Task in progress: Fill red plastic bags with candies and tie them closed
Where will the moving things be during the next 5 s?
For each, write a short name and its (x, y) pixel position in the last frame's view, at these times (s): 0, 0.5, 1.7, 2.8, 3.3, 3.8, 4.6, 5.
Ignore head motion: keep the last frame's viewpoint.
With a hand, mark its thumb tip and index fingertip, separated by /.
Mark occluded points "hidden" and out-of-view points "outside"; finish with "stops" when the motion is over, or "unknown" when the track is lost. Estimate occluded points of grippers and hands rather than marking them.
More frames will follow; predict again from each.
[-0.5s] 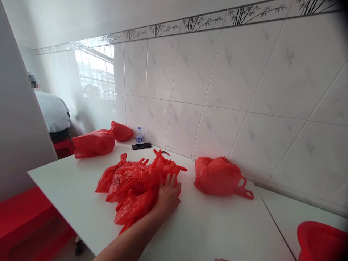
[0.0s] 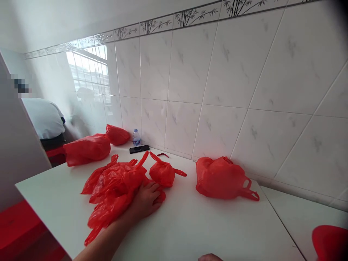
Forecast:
small filled red plastic bag: (154, 196) (147, 186) (139, 192) stops
large stuffed red plastic bag: (221, 178) (221, 178) (228, 176) (207, 169) (201, 165) (202, 164) (209, 168) (209, 168)
empty red plastic bag: hidden hidden hidden hidden hidden (263, 235) (241, 233) (239, 231)
left hand: (159, 201)/(162, 197) (170, 183)/(174, 179) (215, 188)/(211, 170) (203, 182)/(200, 165) (204, 175)/(200, 164) (205, 175)/(199, 162) (206, 205)/(207, 187) (209, 231)/(212, 217)

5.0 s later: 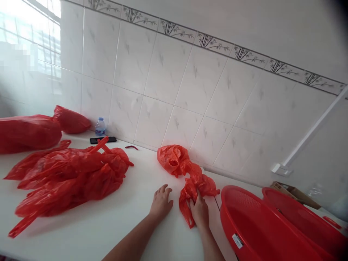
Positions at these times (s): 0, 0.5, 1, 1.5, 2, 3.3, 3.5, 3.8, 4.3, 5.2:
empty red plastic bag: (188, 199) (188, 200) (186, 202) (185, 198) (176, 193) (176, 190) (176, 187) (180, 186) (181, 186) (177, 196)
left hand: (169, 202)/(172, 192) (171, 202)/(175, 198) (169, 198)/(174, 194) (170, 194)/(173, 195) (171, 192)/(173, 190) (170, 190)/(170, 193) (170, 189)/(170, 191) (176, 191)/(179, 186) (165, 181)/(165, 182) (172, 193)/(175, 193)
right hand: (193, 199)/(197, 189) (192, 197)/(196, 188) (191, 198)/(195, 189) (191, 195)/(193, 191) (181, 192)/(181, 197) (188, 195)/(191, 185) (189, 191)/(193, 184) (182, 193)/(188, 186) (195, 193)/(195, 194) (185, 194)/(193, 190)

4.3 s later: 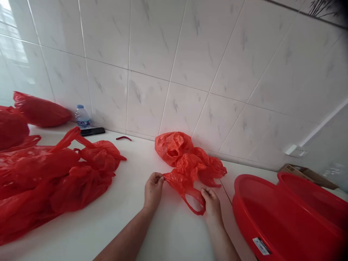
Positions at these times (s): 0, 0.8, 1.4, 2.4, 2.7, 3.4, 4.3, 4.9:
empty red plastic bag: (184, 181) (179, 194) (183, 195) (178, 198) (179, 194) (185, 191) (173, 190) (179, 197)
left hand: (163, 177)/(163, 178) (173, 191)/(177, 190) (168, 187)/(167, 187) (160, 182)/(162, 182) (152, 178)/(150, 175) (158, 177)/(158, 178) (163, 189)/(168, 175) (164, 191)/(170, 186)
right hand: (201, 188)/(201, 189) (190, 192)/(199, 183) (191, 193)/(201, 182) (200, 190)/(195, 188) (216, 187)/(211, 184) (172, 203)/(174, 188) (183, 197)/(186, 182) (208, 186)/(200, 185)

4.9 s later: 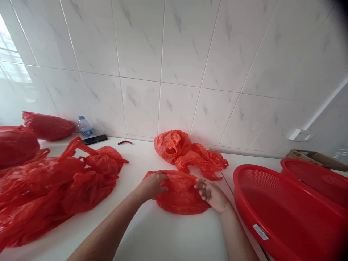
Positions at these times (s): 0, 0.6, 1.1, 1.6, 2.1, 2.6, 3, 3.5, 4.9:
empty red plastic bag: (178, 192) (183, 201) (172, 191) (174, 191) (175, 191) (180, 189) (177, 187) (177, 193) (179, 199)
crumpled red plastic bag: (202, 159) (202, 159) (202, 159) (202, 155) (201, 151) (209, 130) (199, 136) (202, 145) (199, 130)
left hand: (164, 187)/(170, 182) (168, 197)/(175, 196) (152, 177)/(152, 176) (153, 178)/(155, 178) (154, 179)/(157, 181) (154, 181)/(157, 183) (153, 182)/(156, 183) (153, 180)/(156, 180) (154, 182)/(157, 184)
right hand: (206, 179)/(199, 179) (214, 175)/(213, 173) (197, 165)/(211, 164) unknown

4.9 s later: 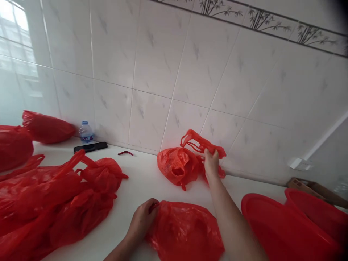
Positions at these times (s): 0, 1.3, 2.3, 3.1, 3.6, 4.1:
empty red plastic bag: (185, 232) (205, 246) (200, 235) (191, 227) (192, 227) (192, 229)
crumpled red plastic bag: (207, 151) (208, 166) stops
empty red plastic colander: (285, 232) (285, 232) (302, 254) (255, 191) stops
red colander with candies: (319, 216) (319, 216) (319, 216) outside outside (327, 229)
left hand: (157, 207)/(160, 209) (171, 216)/(178, 216) outside outside/(201, 259) outside/(202, 259) outside
right hand: (207, 150)/(214, 145) (196, 232)/(195, 211) outside (324, 227)/(335, 225) unknown

